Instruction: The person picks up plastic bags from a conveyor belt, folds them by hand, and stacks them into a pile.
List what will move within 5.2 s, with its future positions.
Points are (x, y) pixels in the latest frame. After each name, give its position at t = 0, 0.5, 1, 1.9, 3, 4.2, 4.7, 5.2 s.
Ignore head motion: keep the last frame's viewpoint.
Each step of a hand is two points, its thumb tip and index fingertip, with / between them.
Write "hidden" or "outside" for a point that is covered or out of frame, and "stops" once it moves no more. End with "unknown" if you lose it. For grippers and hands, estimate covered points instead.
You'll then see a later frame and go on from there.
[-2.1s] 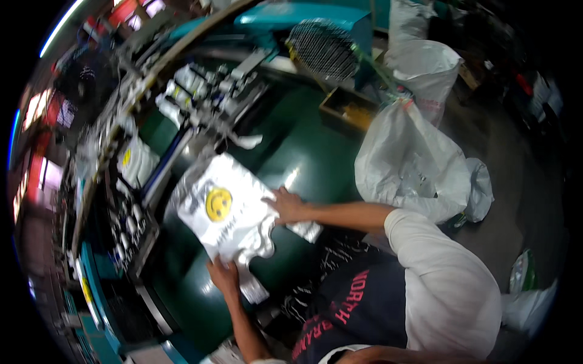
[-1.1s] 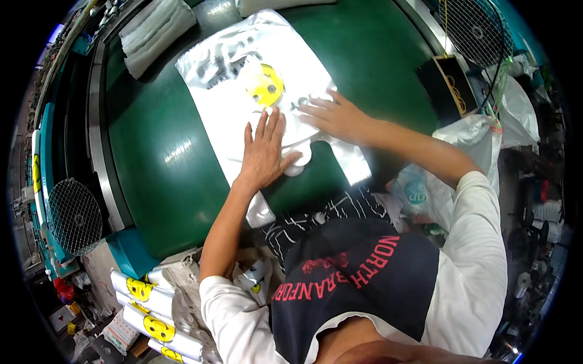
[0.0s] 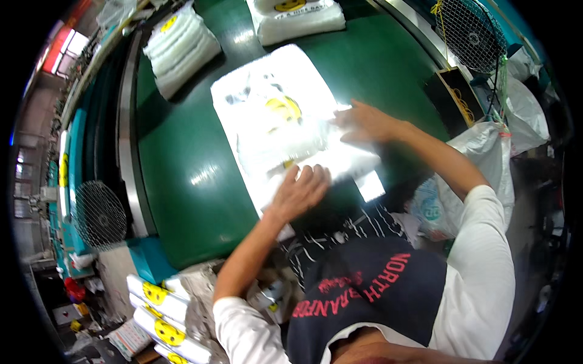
white smiley bag bundle: (301, 150) (302, 155) (302, 147) (290, 125) (283, 111) (288, 119) (284, 127) (315, 94)
yellow rubber band: hidden hidden hidden hidden hidden hidden (425, 57) (407, 35)
left hand: (322, 182)/(318, 159) (272, 193)/(271, 174) (305, 164)/(288, 139) (268, 127)/(254, 133) (260, 107)/(254, 118) (268, 110)/(258, 118) (270, 112)/(264, 126) (311, 110)/(318, 105)
right hand: (344, 139)/(337, 123) (347, 162)/(349, 146) (330, 136)/(342, 131) (325, 86)/(322, 68) (484, 73)/(481, 70) (443, 55)/(443, 53) (434, 65)/(433, 61) (409, 54)/(412, 51)

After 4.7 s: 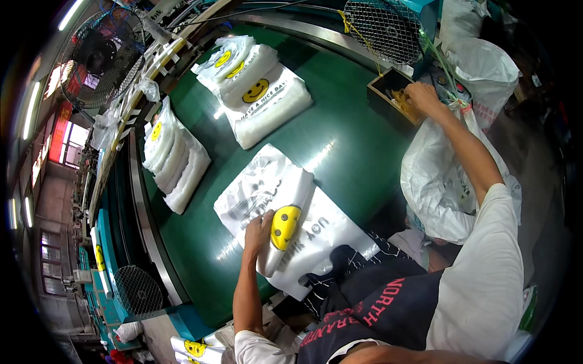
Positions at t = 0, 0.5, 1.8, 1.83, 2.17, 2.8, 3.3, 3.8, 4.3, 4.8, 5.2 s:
white smiley bag bundle: (287, 221) (300, 199) outside stops
white smiley bag bundle: (314, 241) (314, 241) (287, 201) (286, 196) (275, 193) (277, 199) (276, 200) (282, 203) (280, 203) (279, 195) (303, 201)
yellow rubber band: (401, 96) (371, 97) hidden hidden hidden hidden hidden hidden hidden hidden hidden
left hand: (271, 212)/(270, 221) (299, 221)/(306, 209) (231, 302)/(213, 297) (247, 281)/(229, 271) (278, 235)/(263, 223) (257, 234)/(250, 225) (255, 242)/(254, 231) (273, 239)/(278, 234) (308, 246)/(297, 222) (289, 210)/(281, 188) (320, 226)/(304, 199)
right hand: (411, 100)/(409, 96) (379, 119)/(382, 114) (325, 209)/(300, 213) (322, 205)/(298, 207) (310, 233)/(296, 221) (302, 237)/(302, 226) (320, 236)/(296, 213) (358, 202)/(341, 199) (316, 207)/(310, 198) (289, 173)/(306, 170) (299, 159)/(296, 154)

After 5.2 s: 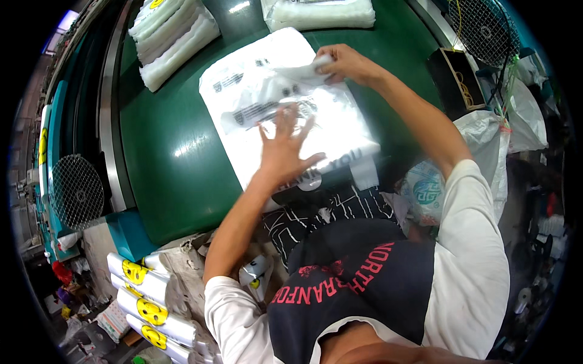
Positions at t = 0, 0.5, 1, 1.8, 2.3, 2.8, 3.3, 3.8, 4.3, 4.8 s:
white smiley bag bundle: (305, 123) (298, 140) (290, 124) (311, 139) (344, 111) (336, 126) (376, 109) (131, 308) (153, 330) (153, 330)
white smiley bag bundle: (251, 68) (251, 68) (251, 68) (251, 68) (251, 68) (251, 68) (251, 68) (251, 68) (251, 68) (295, 96)
yellow rubber band: hidden hidden hidden (458, 75) (429, 63) (467, 76) hidden hidden hidden hidden
left hand: (319, 158)/(310, 121) (284, 186)/(283, 147) (282, 131)/(260, 110) (265, 158)/(286, 136) (306, 129)/(321, 106) (285, 142)/(303, 114) (351, 176)/(357, 156) (127, 309)/(132, 299) (265, 194)/(273, 163) (296, 157)/(298, 130)
right hand: (324, 74)/(320, 68) (343, 161)/(327, 131) (395, 53)/(397, 49) (460, 70)/(461, 70) (437, 55)/(441, 54) (468, 68)/(471, 66) (413, 100)/(390, 87) (353, 164)/(320, 106) (392, 146)/(386, 112) (341, 141)/(350, 126)

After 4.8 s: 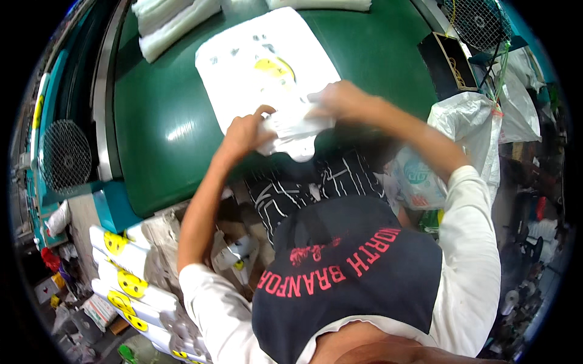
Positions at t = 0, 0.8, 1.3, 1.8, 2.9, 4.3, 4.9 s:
white smiley bag bundle: (271, 82) (291, 94) (295, 113) (296, 112) (295, 81) (136, 312) (129, 305)
white smiley bag bundle: hidden outside outside outside outside outside (302, 54)
left hand: (270, 138)/(271, 112) (305, 133)/(315, 103) (298, 141)/(301, 119) (260, 106)/(247, 102) (283, 110)/(300, 95) (114, 306)/(108, 312) (258, 154)/(234, 109)
right hand: (312, 122)/(323, 110) (330, 70)/(345, 74) (338, 107)/(333, 91) (320, 82)/(331, 78) (456, 58)/(457, 55) (322, 24)/outside (343, 121)/(320, 87)

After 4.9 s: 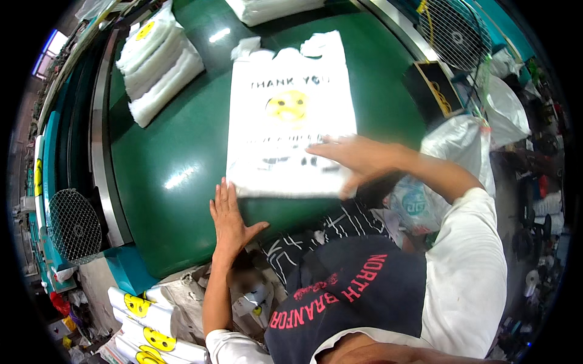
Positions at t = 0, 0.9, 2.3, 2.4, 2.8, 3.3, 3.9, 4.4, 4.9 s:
white smiley bag bundle: (290, 118) (270, 161) (278, 137) (276, 139) (286, 144) (273, 137) (298, 146) (300, 157) (310, 153)
left hand: (260, 223)/(229, 185) (89, 145)/(104, 121) (248, 173)/(239, 169) (246, 169)/(237, 163) (273, 206)/(271, 196) (307, 189)/(295, 156) (323, 191)/(323, 156) (301, 194)/(296, 161) (285, 161)/(272, 137)
right hand: (339, 183)/(312, 150) (328, 18)/(310, 5) (330, 154)/(333, 133) (331, 147)/(335, 132) (358, 159)/(359, 143) (333, 154)/(320, 143) (329, 99)/(333, 100) (349, 144)/(331, 124) (318, 121)/(328, 117)

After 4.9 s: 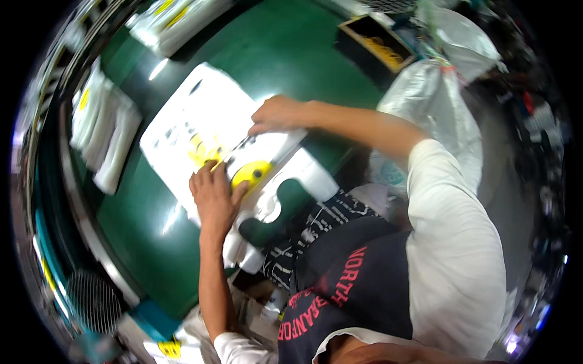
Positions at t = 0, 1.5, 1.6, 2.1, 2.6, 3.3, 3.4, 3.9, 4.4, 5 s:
white smiley bag bundle: (255, 168) (236, 313) (193, 348) outside outside stops
white smiley bag bundle: (200, 127) (200, 127) (200, 127) (219, 146) (230, 153) (224, 150) (220, 149) (213, 134) (243, 162) (243, 163)
left hand: (236, 185)/(215, 167) (224, 317)/(220, 312) (194, 351)/(193, 344) outside (236, 220)/(223, 203) (253, 192)/(240, 165) (250, 193)/(241, 173) (225, 152)/(219, 131) (254, 178)/(236, 158) (219, 176)/(205, 167)
right hand: (253, 131)/(264, 121) (312, 212)/(269, 202) (267, 231)/(227, 206) (251, 183)/(232, 171) (331, 158)/(290, 131) (258, 149)/(257, 136) (277, 154)/(264, 143) (239, 102)/(257, 98) (262, 112)/(256, 105) (246, 132)/(259, 120)

